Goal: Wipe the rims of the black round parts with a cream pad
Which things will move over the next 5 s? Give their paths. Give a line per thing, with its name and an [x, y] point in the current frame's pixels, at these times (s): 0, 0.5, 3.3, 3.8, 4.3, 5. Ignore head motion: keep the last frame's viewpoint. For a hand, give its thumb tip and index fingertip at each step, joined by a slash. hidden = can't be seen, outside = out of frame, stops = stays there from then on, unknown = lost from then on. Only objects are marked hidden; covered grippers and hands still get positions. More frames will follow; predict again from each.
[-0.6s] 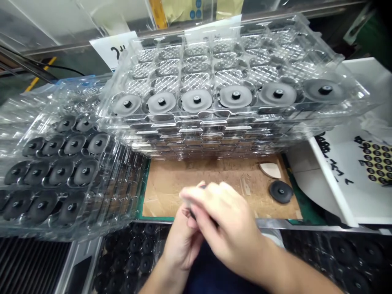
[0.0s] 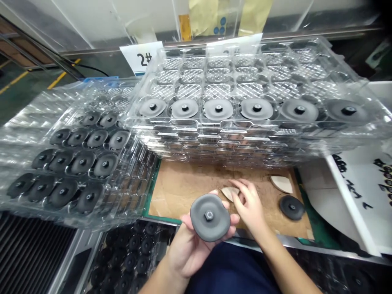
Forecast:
black round part: hidden hidden outside outside outside [270, 254]
left hand: [187, 216]/[213, 196] [224, 238]/[199, 195] unknown
right hand: [232, 193]/[228, 183] [235, 206]/[228, 201] [245, 185]/[242, 172] outside outside [261, 292]/[289, 214]

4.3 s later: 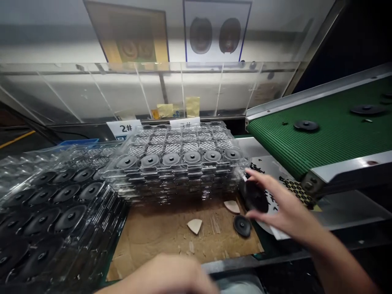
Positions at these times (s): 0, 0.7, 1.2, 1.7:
black round part: [254, 196] [202, 247] [198, 254] [199, 247]
left hand: [198, 281]/[211, 240] [189, 263]/[196, 227] [186, 271]/[190, 234] [186, 256]/[196, 226]
right hand: [246, 208]/[248, 169] [200, 286]/[207, 214] [198, 289]/[203, 216] [197, 281]/[203, 214]

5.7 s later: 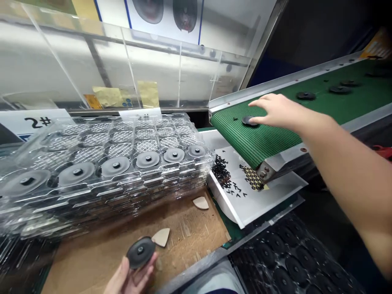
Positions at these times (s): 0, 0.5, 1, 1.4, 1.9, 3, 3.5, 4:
cream wedge-shaped pad: [161, 238] [161, 238] [161, 238] [161, 238] [162, 240] [120, 275] [133, 265] hidden
black round part: [251, 122] [211, 175] [139, 271] [131, 277] [127, 260] [140, 249] [145, 286] hidden

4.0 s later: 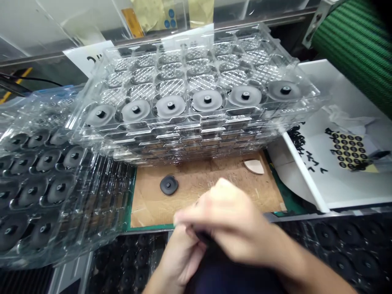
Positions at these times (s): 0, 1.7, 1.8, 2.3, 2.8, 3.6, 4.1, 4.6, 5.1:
cream wedge-shaped pad: hidden hidden [200, 186] [216, 198] [209, 176] [194, 238] [212, 228] [217, 212] [219, 205]
black round part: hidden [190, 216] [200, 220] [193, 203] [190, 206] [187, 218] [196, 227] [198, 234] [200, 242]
right hand: [204, 209]/[186, 207] [199, 229]/[177, 235] [210, 190]/[195, 186] [215, 206]/[214, 193] [209, 179]/[204, 170] [188, 228]/[174, 226] [219, 226]/[204, 221] [200, 242]/[185, 242] [219, 212]/[214, 203]

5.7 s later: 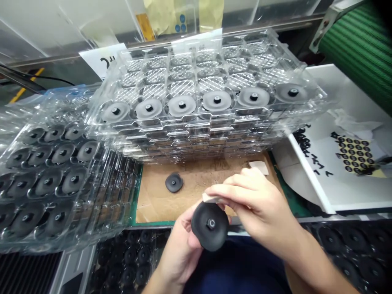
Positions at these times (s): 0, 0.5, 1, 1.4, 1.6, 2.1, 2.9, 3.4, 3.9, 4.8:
cream wedge-shaped pad: [210, 197] [187, 207] [223, 190] [183, 203] [204, 235] [224, 188] [215, 198] [208, 207] [215, 206] [191, 233]
black round part: [210, 225] [202, 216] [196, 209] [190, 222] [194, 218] [194, 218] [201, 222] [206, 225] [180, 214] [181, 216]
right hand: [217, 217]/[196, 219] [208, 206]/[191, 206] [221, 196]/[214, 187] [196, 219]/[182, 211] [210, 234]/[196, 231] [227, 188]/[219, 180] [219, 218]/[195, 225] [213, 211]/[191, 215] [217, 200]/[211, 199] [196, 234]/[179, 234]

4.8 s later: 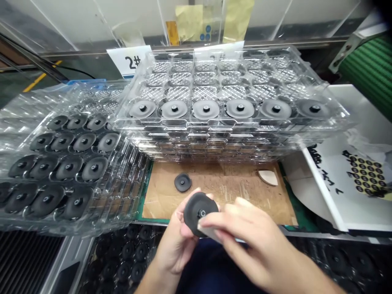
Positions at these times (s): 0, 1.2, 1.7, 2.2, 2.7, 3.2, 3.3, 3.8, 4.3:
cream wedge-shaped pad: [209, 231] [232, 191] stops
black round part: [200, 214] [209, 224] [209, 217] [208, 229] [214, 236] [216, 228] [212, 222] [210, 225] [220, 225]
left hand: [195, 226]/[201, 192] [184, 213]/[220, 203] [216, 231]/[165, 206] [220, 250]/[189, 187] [222, 261]/[203, 185] [225, 257]/[202, 191] [223, 250]/[185, 189] [218, 235]/[201, 221] [226, 237]/[205, 223]

